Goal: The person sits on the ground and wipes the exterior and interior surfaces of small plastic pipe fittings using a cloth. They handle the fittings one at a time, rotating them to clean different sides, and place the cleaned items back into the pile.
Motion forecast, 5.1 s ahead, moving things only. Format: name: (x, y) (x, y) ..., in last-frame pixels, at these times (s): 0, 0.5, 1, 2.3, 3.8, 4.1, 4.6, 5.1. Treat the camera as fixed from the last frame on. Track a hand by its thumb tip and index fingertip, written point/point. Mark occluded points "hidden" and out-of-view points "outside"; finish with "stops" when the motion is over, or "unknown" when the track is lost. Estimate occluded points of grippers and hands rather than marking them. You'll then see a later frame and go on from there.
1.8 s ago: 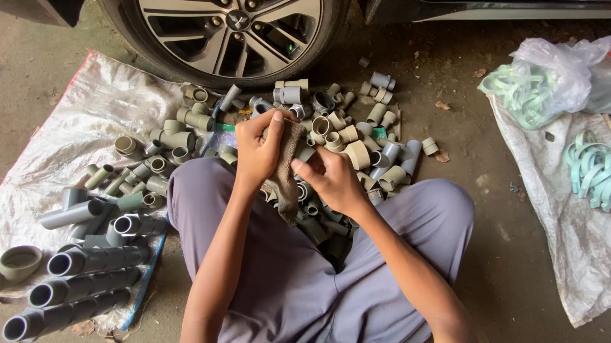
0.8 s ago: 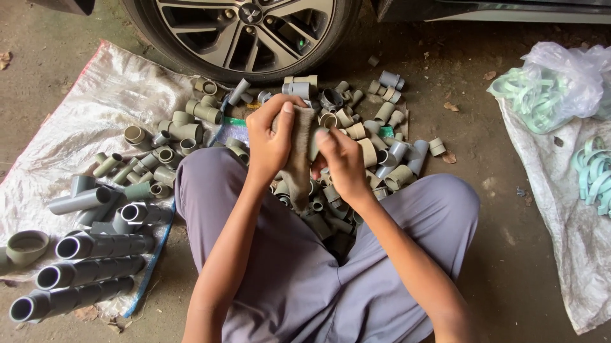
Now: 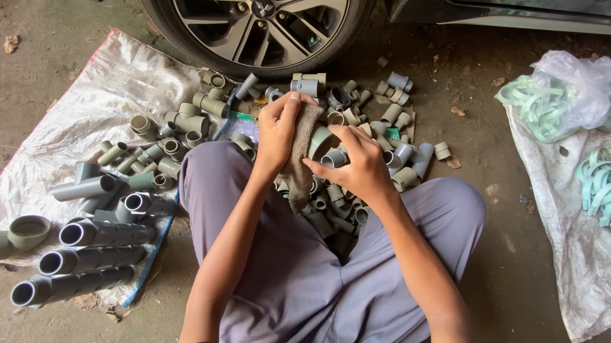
brown knit cloth: (302, 143) (306, 147) (299, 190) (314, 217) (298, 161) (299, 170) (293, 170) (292, 167)
gray-green pipe coupling: (320, 141) (321, 149) (324, 181) (332, 205) (315, 165) (318, 167) (313, 170) (310, 170)
left hand: (297, 91)/(319, 102) (290, 104)/(308, 108) (293, 141)/(315, 141) (298, 175)/(316, 176) (289, 129)/(309, 133) (295, 129)/(313, 136) (284, 132)/(303, 136) (281, 135)/(297, 138)
right hand: (302, 157)/(327, 129) (320, 132)/(325, 155) (316, 190)/(322, 167) (327, 219)/(340, 189) (305, 177)/(317, 142) (305, 176)/(319, 171) (298, 180)/(314, 154) (305, 173)/(308, 163)

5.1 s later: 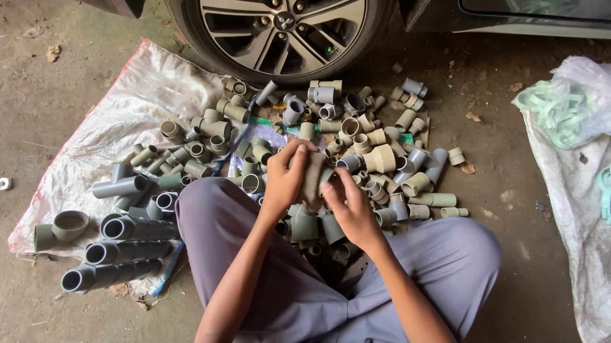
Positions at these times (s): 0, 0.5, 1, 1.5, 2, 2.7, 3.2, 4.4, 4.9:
brown knit cloth: (312, 175) (311, 182) (314, 180) (310, 178) (315, 184) (313, 182) (319, 183) (343, 197) (330, 193)
gray-green pipe coupling: (327, 178) (329, 188) (332, 185) (334, 189) (348, 186) (367, 184) (347, 192) (361, 212) (347, 197)
left hand: (302, 147)/(317, 149) (305, 150)/(322, 152) (297, 157)/(317, 157) (300, 153)/(319, 157) (306, 156)/(321, 158) (297, 154)/(312, 153) (307, 155)/(322, 155) (349, 210)/(365, 201) (324, 183)/(335, 161)
right hand: (323, 182)/(325, 171) (316, 201)/(334, 185) (325, 193)/(326, 177) (323, 204)/(343, 172) (347, 199)/(362, 165) (385, 171)/(364, 153) (330, 195)/(344, 172) (357, 182)/(347, 192) (351, 186)/(346, 187)

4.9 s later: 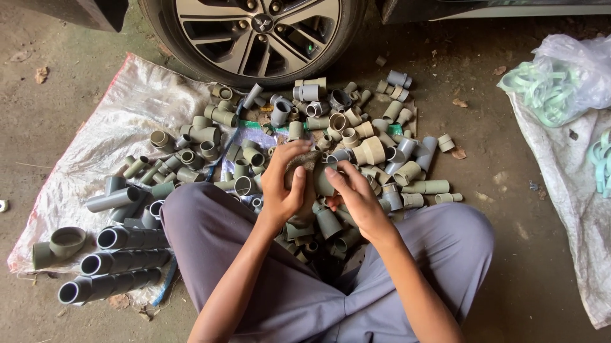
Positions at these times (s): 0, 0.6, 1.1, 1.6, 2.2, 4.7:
brown knit cloth: (305, 177) (318, 168) (301, 168) (296, 152) (294, 151) (282, 129)
gray-green pipe coupling: (325, 181) (340, 177) (322, 173) (323, 161) (319, 161) (306, 130)
left hand: (297, 167)/(308, 146) (322, 181)/(317, 140) (294, 156)/(302, 133) (297, 154)/(296, 131) (293, 158)/(289, 131) (278, 124)/(273, 101)
right hand: (329, 171)/(326, 174) (343, 161)/(343, 179) (326, 186)/(313, 168) (322, 165)/(328, 147) (333, 157)/(326, 141) unknown

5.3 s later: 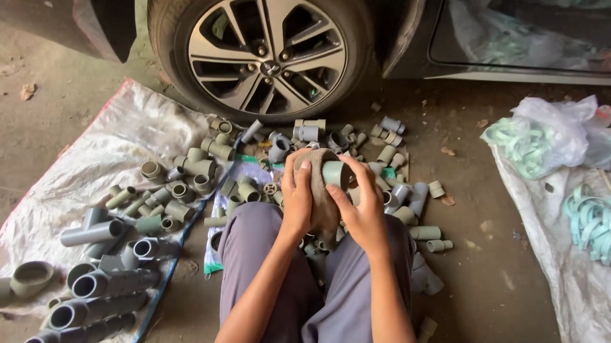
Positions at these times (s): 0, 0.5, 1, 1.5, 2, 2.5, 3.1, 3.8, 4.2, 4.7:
brown knit cloth: (318, 186) (342, 179) (357, 203) (327, 238) (336, 281) (473, 300) (353, 248) (300, 267) (295, 265) (296, 274)
gray-green pipe coupling: (334, 174) (361, 181) (377, 212) (342, 208) (357, 256) (509, 255) (383, 233) (325, 248) (322, 254) (328, 258)
left hand: (307, 161)/(314, 150) (333, 171)/(336, 156) (363, 217)/(376, 205) (327, 222)/(337, 191) (306, 229)/(342, 217) (511, 322)/(490, 249) (347, 223)/(367, 198) (281, 266)/(293, 220) (278, 271)/(292, 216) (284, 272)/(297, 221)
right hand: (331, 184)/(343, 157) (357, 180)/(362, 177) (382, 184)/(373, 208) (348, 187)/(348, 196) (369, 246)/(371, 232) (471, 221)/(445, 214) (386, 225)/(386, 202) (338, 259)/(330, 214) (315, 276)/(326, 245) (334, 273)/(328, 219)

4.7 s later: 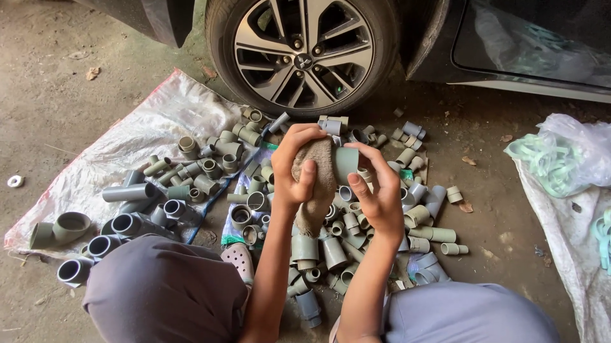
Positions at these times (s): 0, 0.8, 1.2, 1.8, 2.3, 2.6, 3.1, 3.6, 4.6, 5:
left hand: (310, 162)/(323, 133) (314, 158)/(326, 133) (305, 151)/(320, 130) (300, 147)/(315, 128) (308, 144)/(325, 129) (305, 147)/(320, 127) (307, 145)/(321, 127) stops
right hand: (351, 174)/(349, 142) (349, 167)/(344, 144) (333, 185)/(348, 143) (342, 173)/(347, 139) (335, 183)/(349, 151) (346, 174)/(354, 138) (342, 181)/(351, 140) (335, 179)/(346, 144) (354, 170)/(352, 139) (337, 182)/(345, 150)

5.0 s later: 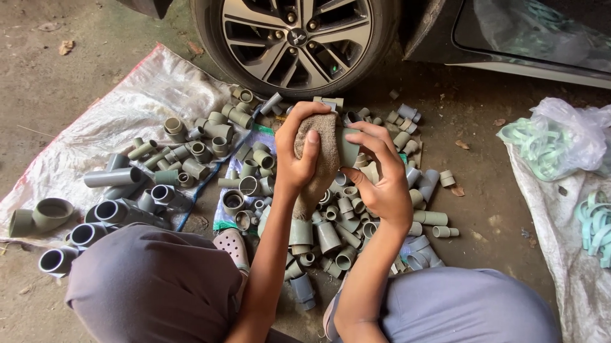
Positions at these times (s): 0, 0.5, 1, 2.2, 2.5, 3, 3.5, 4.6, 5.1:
brown knit cloth: (323, 152) (320, 152) (316, 148) (326, 155) (322, 157) (332, 143) (334, 146) (328, 145) (328, 146)
gray-green pipe coupling: (349, 147) (345, 141) (340, 132) (353, 148) (347, 152) (364, 139) (366, 149) (357, 142) (359, 146)
left hand: (312, 130)/(328, 108) (309, 124)/(324, 104) (304, 108)/(324, 95) (328, 118)/(342, 105) (322, 116)/(338, 110) (348, 144)/(346, 112) (350, 155)/(346, 106) (344, 141)/(336, 102) (344, 142)/(338, 107)
right hand: (339, 166)/(349, 132) (348, 151)/(350, 122) (344, 143)/(353, 120) (342, 164)/(355, 128) (337, 168)/(345, 138) (365, 140)/(363, 125) (356, 162)/(372, 131) (344, 158)/(362, 126) (345, 158)/(360, 127)

